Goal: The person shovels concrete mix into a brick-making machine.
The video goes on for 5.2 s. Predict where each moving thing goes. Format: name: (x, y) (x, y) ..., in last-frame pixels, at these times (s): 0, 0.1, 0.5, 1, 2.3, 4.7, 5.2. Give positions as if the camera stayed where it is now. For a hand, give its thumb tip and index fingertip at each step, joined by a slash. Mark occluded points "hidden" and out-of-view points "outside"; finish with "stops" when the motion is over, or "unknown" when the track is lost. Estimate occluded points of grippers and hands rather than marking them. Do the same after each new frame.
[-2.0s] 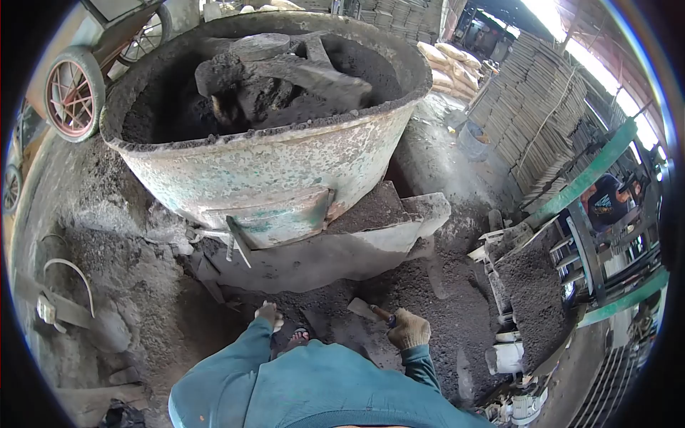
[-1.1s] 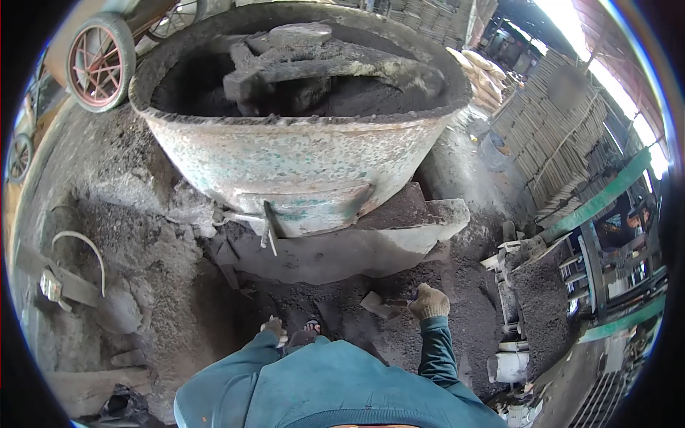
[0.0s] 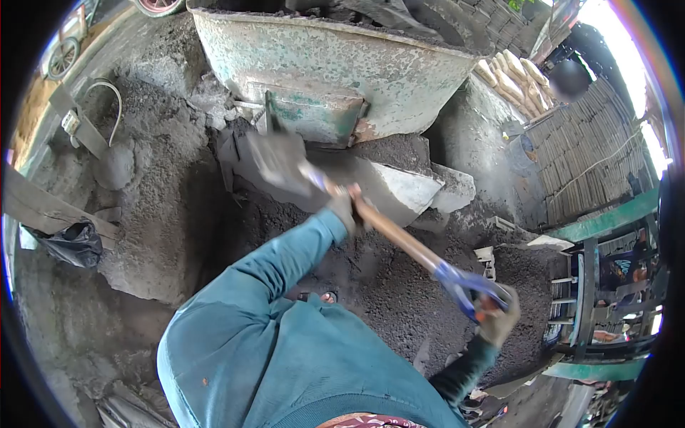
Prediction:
shovel with wooden shaft and blue D-handle: (377, 219) (348, 197) (359, 230) (366, 250) (257, 377) (288, 350) (338, 384)
metal mixer hatch door: (308, 116) (308, 116) (308, 116) (299, 137) hidden (410, 174) (410, 174)
left hand: (358, 190)/(360, 198) (330, 158)/(331, 166) (319, 183)/(329, 191) (328, 175)/(345, 178) (235, 344)/(244, 346) (285, 319)/(285, 323) (369, 371)/(368, 372)
right hand: (482, 294)/(492, 288) (455, 285)/(465, 278) (488, 303)/(495, 297) (497, 389)/(511, 388) (305, 420)/(311, 413) (312, 398)/(314, 397) outside

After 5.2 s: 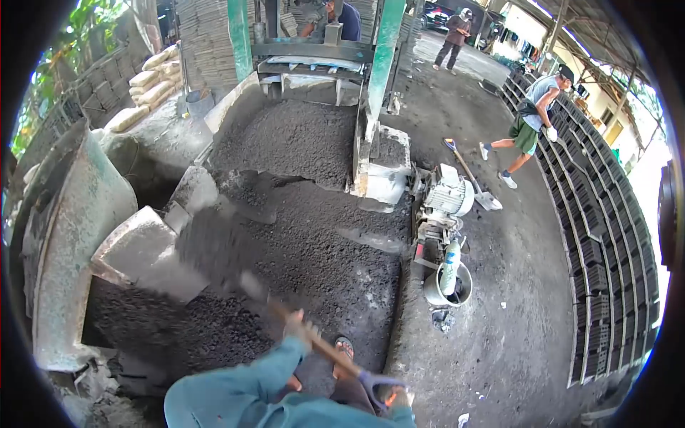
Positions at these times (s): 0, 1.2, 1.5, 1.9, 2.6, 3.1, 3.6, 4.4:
shovel with wooden shaft and blue D-handle: (319, 342) (335, 285) (335, 265) (317, 215) (328, 255) (318, 262) (309, 164) (282, 110)
left hand: (296, 312)/(304, 312) (344, 274)/(339, 280) (346, 246)/(342, 250) (323, 183)/(323, 186) (330, 231)/(328, 235) (327, 243)/(330, 244) (325, 125)/(323, 133) (261, 131)/(290, 124)
right hand: (396, 385)/(398, 386) (384, 407)/(383, 405) (408, 411)/(401, 411) (371, 369)/(364, 369) (374, 409)/(372, 406) (339, 422)/(337, 418) (316, 277)/(318, 276) outside

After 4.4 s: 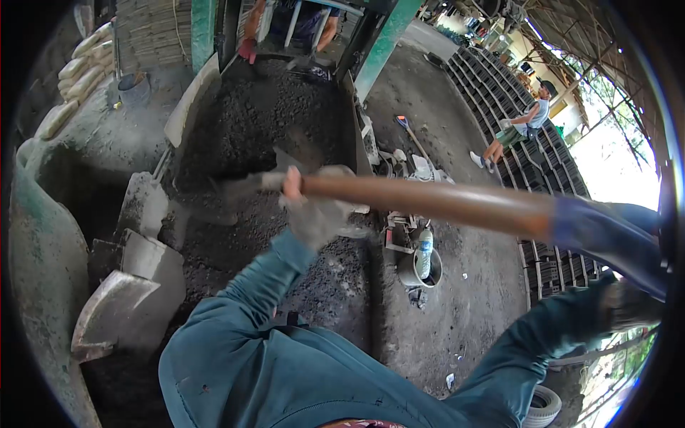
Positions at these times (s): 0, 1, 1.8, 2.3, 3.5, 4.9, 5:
shovel with wooden shaft and blue D-handle: (396, 195) (307, 316) (334, 423) outside (304, 370) outside outside
left hand: (285, 170)/(345, 173) (263, 317)/(272, 314) (310, 419)/(312, 419) outside outside/(337, 407) outside outside
right hand: (633, 206)/(641, 206) (426, 263)/(426, 257) (357, 414)/(355, 408) outside (279, 352)/(280, 351) (351, 423)/(352, 423) outside

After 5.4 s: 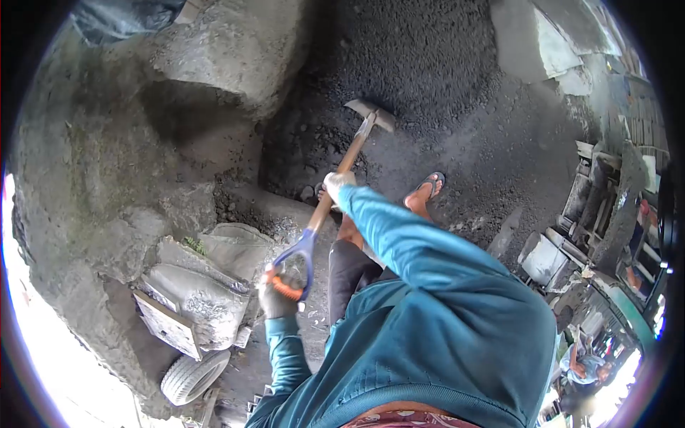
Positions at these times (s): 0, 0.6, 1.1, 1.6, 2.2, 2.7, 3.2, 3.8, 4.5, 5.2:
shovel with wooden shaft and blue D-handle: (332, 193) (292, 196) (280, 252) (470, 180) (309, 238) (312, 240) (483, 192) (391, 117) (402, 111) (642, 125)
left hand: (269, 267)/(278, 270) (243, 288)/(254, 285) (224, 337)/(235, 335) (442, 201)/(442, 205) (237, 301)/(241, 302) (275, 365)/(265, 328) (424, 316)/(379, 255) (263, 221)/(286, 214) (302, 165)/(313, 166) (594, 32)/(585, 39)
right hand: (326, 179)/(324, 184) (291, 184)/(304, 183) (276, 255)/(278, 253) (463, 159)/(464, 166) (299, 227)/(305, 223) (316, 198)/(319, 195) (482, 142)/(483, 145) (388, 95)/(385, 95) (418, 83)/(419, 87) (649, 139)/(650, 138)

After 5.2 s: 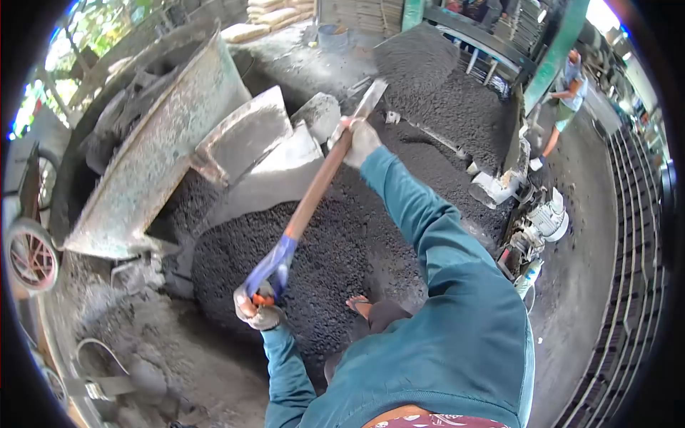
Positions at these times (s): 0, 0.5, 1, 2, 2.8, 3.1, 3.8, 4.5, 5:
shovel with wooden shaft and blue D-handle: (326, 177) (428, 191) (368, 339) (448, 323) (421, 268) (419, 324) (468, 299) (414, 272) (397, 292)
left hand: (242, 298)/(253, 286) (371, 324)/(365, 311) (373, 328)/(373, 328) (456, 328)/(455, 333) (424, 263)/(423, 269) (399, 294)/(406, 301) (457, 276)/(459, 280) (399, 288)/(412, 291) (405, 336)/(406, 334)
right hand: (348, 124)/(346, 124) (430, 160)/(428, 153) (396, 363)/(399, 348) (481, 382)/(483, 381) (458, 321)/(459, 321) (473, 382)/(473, 383) (537, 344)/(534, 344) (406, 252)/(405, 252) (381, 280)/(382, 281)

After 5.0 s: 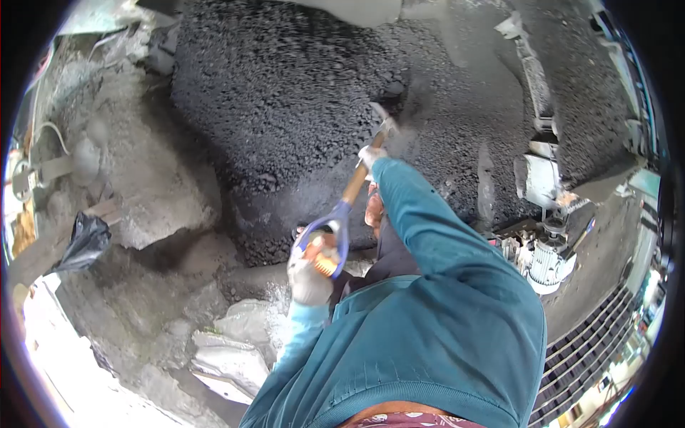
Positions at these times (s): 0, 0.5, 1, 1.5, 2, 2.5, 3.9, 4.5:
shovel with wooden shaft and blue D-handle: (356, 182) (294, 247) (231, 293) (260, 300) (236, 322) (323, 220) (355, 252) (476, 224)
left hand: (310, 248)/(314, 244) (246, 309)/(246, 303) (228, 361)/(232, 358) (261, 370)/(265, 368) (235, 378)/(238, 376) (278, 265)/(280, 259) (299, 165)/(296, 169) (527, 256)/(525, 255)
right hand: (357, 154)/(358, 156) (308, 214)/(311, 212) (239, 276)/(240, 273) (269, 289)/(270, 287) (235, 304)/(243, 306) (346, 182)/(347, 183) (473, 348)/(466, 313) (358, 356)/(357, 352)

